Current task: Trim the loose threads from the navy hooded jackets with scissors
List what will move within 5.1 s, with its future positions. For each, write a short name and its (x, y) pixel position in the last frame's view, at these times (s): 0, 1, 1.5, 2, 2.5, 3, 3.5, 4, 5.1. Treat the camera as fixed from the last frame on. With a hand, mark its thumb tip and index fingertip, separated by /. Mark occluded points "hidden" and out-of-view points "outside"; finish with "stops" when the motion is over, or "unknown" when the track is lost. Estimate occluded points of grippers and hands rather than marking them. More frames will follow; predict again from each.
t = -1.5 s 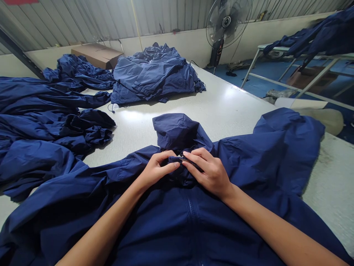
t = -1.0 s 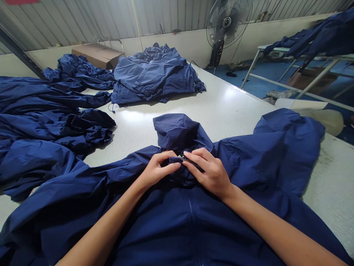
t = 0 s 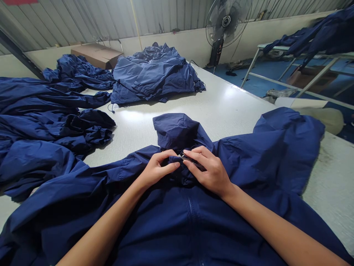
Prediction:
small black thread scissors: (188, 159) (187, 160) (187, 159) (192, 159) (188, 160) (187, 160) (187, 160) (187, 160) (205, 160)
left hand: (181, 163)/(179, 165) (182, 163)/(181, 163) (182, 162)/(181, 163) (180, 160)/(179, 161) (182, 163)/(179, 163) (182, 163)/(181, 163) (181, 163)/(182, 163) (181, 162)/(181, 164) (176, 155)/(167, 160)
right hand: (187, 161)/(182, 152) (187, 162)/(182, 154) (188, 162)/(180, 155) (189, 160)/(184, 151) (187, 162)/(181, 154) (187, 163)/(181, 155) (187, 163)/(181, 156) (189, 162)/(182, 155) (198, 159)/(200, 159)

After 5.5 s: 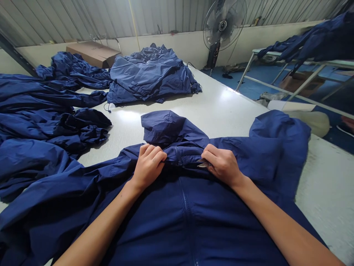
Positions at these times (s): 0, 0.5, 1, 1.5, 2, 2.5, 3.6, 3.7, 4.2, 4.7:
small black thread scissors: (205, 164) (202, 160) (202, 160) (197, 165) (198, 168) (193, 168) (192, 165) stops
left hand: (160, 157)/(165, 163) (153, 161)/(155, 167) (159, 159)/(156, 164) (173, 155)/(176, 160) (166, 150)/(175, 160) (174, 162)/(181, 156) (183, 163)/(178, 169) stops
right hand: (211, 157)/(204, 161) (201, 162)/(198, 162) (201, 163)/(199, 162) (197, 166)/(194, 166) (193, 168)/(189, 166) (187, 165)/(183, 164) (188, 166)/(183, 159) (188, 166)/(183, 159) (188, 166)/(181, 161) (188, 167)/(181, 163)

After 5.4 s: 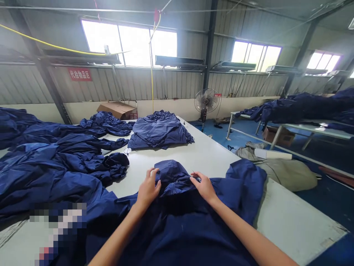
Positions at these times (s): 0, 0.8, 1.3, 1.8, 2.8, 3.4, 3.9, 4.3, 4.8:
navy hooded jacket: (180, 229) (156, 244) (146, 212) (140, 210) (149, 212) (152, 213) (154, 213) (153, 212) (151, 211)
small black thread scissors: (196, 178) (178, 179) (181, 170) (179, 171) (181, 174) (181, 176) (182, 180) (180, 181) (170, 185)
left hand: (160, 182)/(161, 176) (154, 166)/(157, 172) (146, 169)/(148, 173) (144, 175)/(142, 179) (165, 180)/(167, 182) (166, 181)/(169, 186) (162, 172)/(164, 177) (160, 170)/(161, 174) (160, 175)/(163, 178)
right hand: (191, 177)/(189, 176) (169, 184)/(168, 175) (170, 172)/(175, 176) (168, 169)/(176, 179) (170, 171)/(176, 183) (170, 173)/(175, 185) (171, 177)/(175, 189) (174, 179)/(170, 174) (163, 184)/(161, 181)

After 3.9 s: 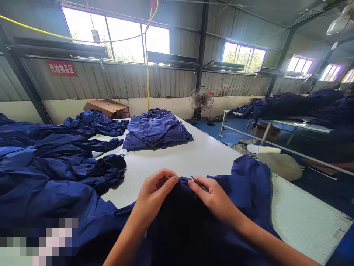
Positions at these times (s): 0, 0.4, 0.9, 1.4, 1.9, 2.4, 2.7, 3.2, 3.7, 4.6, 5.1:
navy hooded jacket: (185, 236) (185, 236) (183, 237) (181, 236) (183, 244) (183, 244) (183, 244) outside outside outside hidden
small black thread scissors: (200, 184) (200, 185) (189, 192) (188, 190) (190, 184) (196, 186) (198, 236) (224, 253) (220, 234) (235, 225) (211, 164)
left hand: (177, 176)/(179, 182) (175, 174)/(175, 179) (177, 180)/(180, 184) (176, 181)/(180, 185) (147, 163)/(145, 172) (141, 169)/(141, 149) (143, 168)/(149, 163) outside/(163, 242) outside/(157, 235) (144, 256)/(147, 252) (104, 215)/(116, 196)
right hand: (187, 180)/(192, 195) (192, 183)/(185, 177) (181, 191)/(177, 187) (179, 189)/(174, 186) (185, 182)/(182, 184) (184, 185)/(185, 185) (199, 256)/(189, 249) outside/(215, 249) (218, 238)/(211, 228) (228, 223)/(219, 216) (202, 167)/(203, 169)

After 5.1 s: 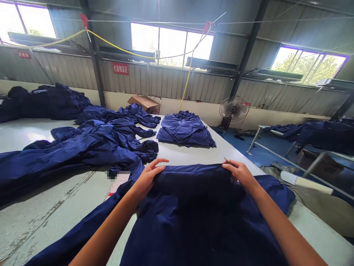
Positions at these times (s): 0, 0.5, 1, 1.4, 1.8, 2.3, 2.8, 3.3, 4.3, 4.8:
navy hooded jacket: (194, 225) (201, 201) (222, 197) (215, 198) (209, 204) (202, 194) (202, 191) (201, 191) (209, 191) (213, 190)
small black thread scissors: (229, 164) (233, 162) (247, 184) (220, 131) (216, 205) (205, 186) (213, 207) (212, 206) (240, 217) (245, 218)
left hand: (167, 166)/(168, 162) (162, 163)/(165, 153) (165, 182)/(173, 165) (194, 111)/(187, 106) (175, 216)/(177, 199) (173, 188)/(173, 180) (119, 210)/(110, 199) unknown
right hand: (222, 164)/(222, 167) (225, 163)/(226, 167) (238, 189)/(234, 186) (216, 136)/(214, 134) (218, 206)/(208, 197) (207, 184)/(200, 178) (208, 204)/(201, 199) (206, 204)/(202, 204) (227, 210)/(225, 212) (230, 210)/(231, 209)

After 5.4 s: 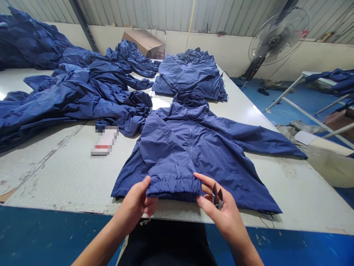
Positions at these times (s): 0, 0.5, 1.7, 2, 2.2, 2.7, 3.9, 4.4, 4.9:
small black thread scissors: (217, 196) (213, 177) (213, 180) (213, 181) (209, 183) (209, 181) (193, 193) (190, 199) (190, 200)
left hand: (150, 177)/(147, 201) (174, 194)/(171, 176) (155, 164)/(163, 177) (163, 164)/(167, 178) (171, 166)/(173, 159) (182, 197)/(175, 203) (176, 196)/(178, 188) (177, 200)/(178, 193) (178, 203)/(176, 197)
right hand: (198, 191)/(194, 176) (196, 167)/(197, 174) (200, 172)/(205, 184) (203, 174)/(205, 185) (201, 172)/(201, 181) (191, 171)/(196, 184) (186, 192)/(180, 178) (183, 197)/(175, 180) (184, 201)/(177, 184)

